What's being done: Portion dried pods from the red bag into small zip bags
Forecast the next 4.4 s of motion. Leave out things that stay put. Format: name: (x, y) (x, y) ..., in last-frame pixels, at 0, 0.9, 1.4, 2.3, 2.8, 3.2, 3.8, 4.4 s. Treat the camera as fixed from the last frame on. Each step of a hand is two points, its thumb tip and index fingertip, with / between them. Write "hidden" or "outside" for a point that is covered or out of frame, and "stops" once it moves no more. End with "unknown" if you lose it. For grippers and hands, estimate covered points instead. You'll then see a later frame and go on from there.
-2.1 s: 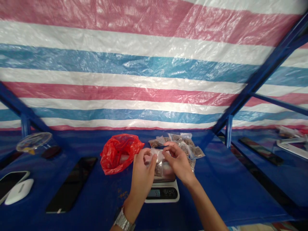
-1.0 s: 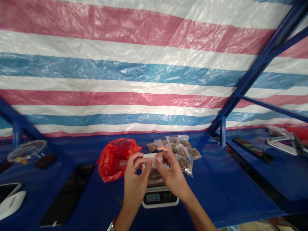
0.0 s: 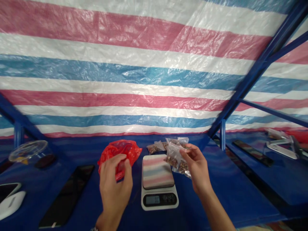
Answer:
red plastic bag: (120, 156) (114, 168) (123, 167) (120, 167) (124, 167) (119, 164) stops
small clear zip bag: (178, 160) (177, 157) (177, 157) (177, 157) (177, 157) (178, 157) (156, 178) (126, 176)
small clear plastic cup: (121, 170) (121, 170) (121, 170) (181, 166) (201, 164) (201, 165) stops
left hand: (128, 161)/(124, 155) (103, 167)/(106, 160) (105, 167)/(108, 158) (112, 161)/(99, 150) (110, 166)/(108, 160) (134, 174)/(140, 172) (157, 176)/(156, 175) (120, 166)/(122, 166)
right hand: (181, 150)/(184, 147) (136, 156)/(136, 148) (139, 162)/(133, 155) (127, 165)/(120, 158) (202, 166)/(201, 158) (185, 151)/(182, 147) (153, 179)/(158, 169) (130, 183)/(136, 159)

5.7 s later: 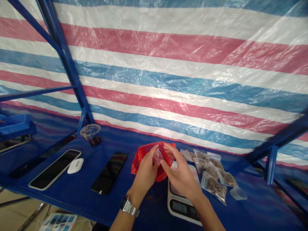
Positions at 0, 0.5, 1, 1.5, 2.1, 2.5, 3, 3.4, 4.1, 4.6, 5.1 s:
small clear zip bag: (158, 156) (162, 165) (184, 172) (257, 206) (259, 213) stops
small clear zip bag: (227, 179) (227, 179) (227, 179) (227, 179) (227, 179) (227, 179) (224, 174) (223, 173) (179, 178) (173, 181) (166, 177)
small clear plastic cup: (238, 193) (238, 193) (238, 193) (238, 193) (249, 187) (241, 177) (242, 180) stops
left hand: (157, 162)/(159, 145) (152, 162)/(160, 149) (165, 172)/(174, 162) (159, 169)/(162, 159) (166, 170)/(170, 163) (164, 171)/(168, 164) (175, 176)/(179, 172) (173, 176)/(177, 173) (180, 177)/(177, 186) (171, 178)/(172, 186) (163, 171)/(162, 182)
right hand: (163, 160)/(164, 145) (167, 161)/(164, 155) (193, 172)/(190, 163) (279, 215)/(275, 212) (247, 186)/(247, 180) (240, 179)/(241, 170) (222, 177)/(218, 175) (219, 171)/(217, 174) (180, 181)/(176, 185) (174, 179)/(172, 184) (182, 178)/(179, 176)

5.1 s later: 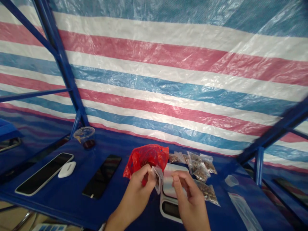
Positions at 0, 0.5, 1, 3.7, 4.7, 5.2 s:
small clear zip bag: (157, 178) (159, 162) (159, 161) hidden (238, 201) (238, 201)
small clear zip bag: (208, 193) (208, 193) (208, 193) (205, 190) (194, 194) (191, 193)
left hand: (155, 172)/(154, 183) (145, 161)/(147, 155) (152, 168)/(154, 151) (153, 168)/(154, 158) (192, 190)/(186, 193) (190, 191)/(182, 194)
right hand: (173, 179)/(171, 178) (162, 164)/(166, 157) (158, 168)/(161, 158) (216, 192)/(212, 181) (188, 198)/(190, 194) (186, 196)/(186, 193)

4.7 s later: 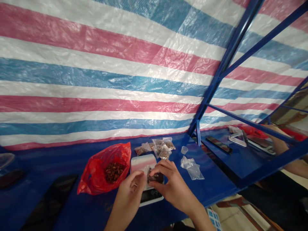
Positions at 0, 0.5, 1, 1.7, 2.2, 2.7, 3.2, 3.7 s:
small clear zip bag: (153, 176) (150, 177) (141, 181) (141, 178) (131, 171) (119, 167) (117, 161) (115, 159)
left hand: (149, 175)/(148, 179) (147, 176)/(144, 182) (142, 177)/(141, 186) (143, 179)/(142, 188) (122, 172)/(125, 175) (99, 166)/(100, 162) (113, 168)/(113, 153) (112, 167)/(113, 153)
right hand: (150, 182)/(150, 178) (147, 182)/(146, 179) (144, 184)/(141, 184) (143, 180)/(144, 187) (144, 170)/(144, 167) (125, 165)/(130, 157) (118, 164)/(117, 152) (120, 160)/(117, 156)

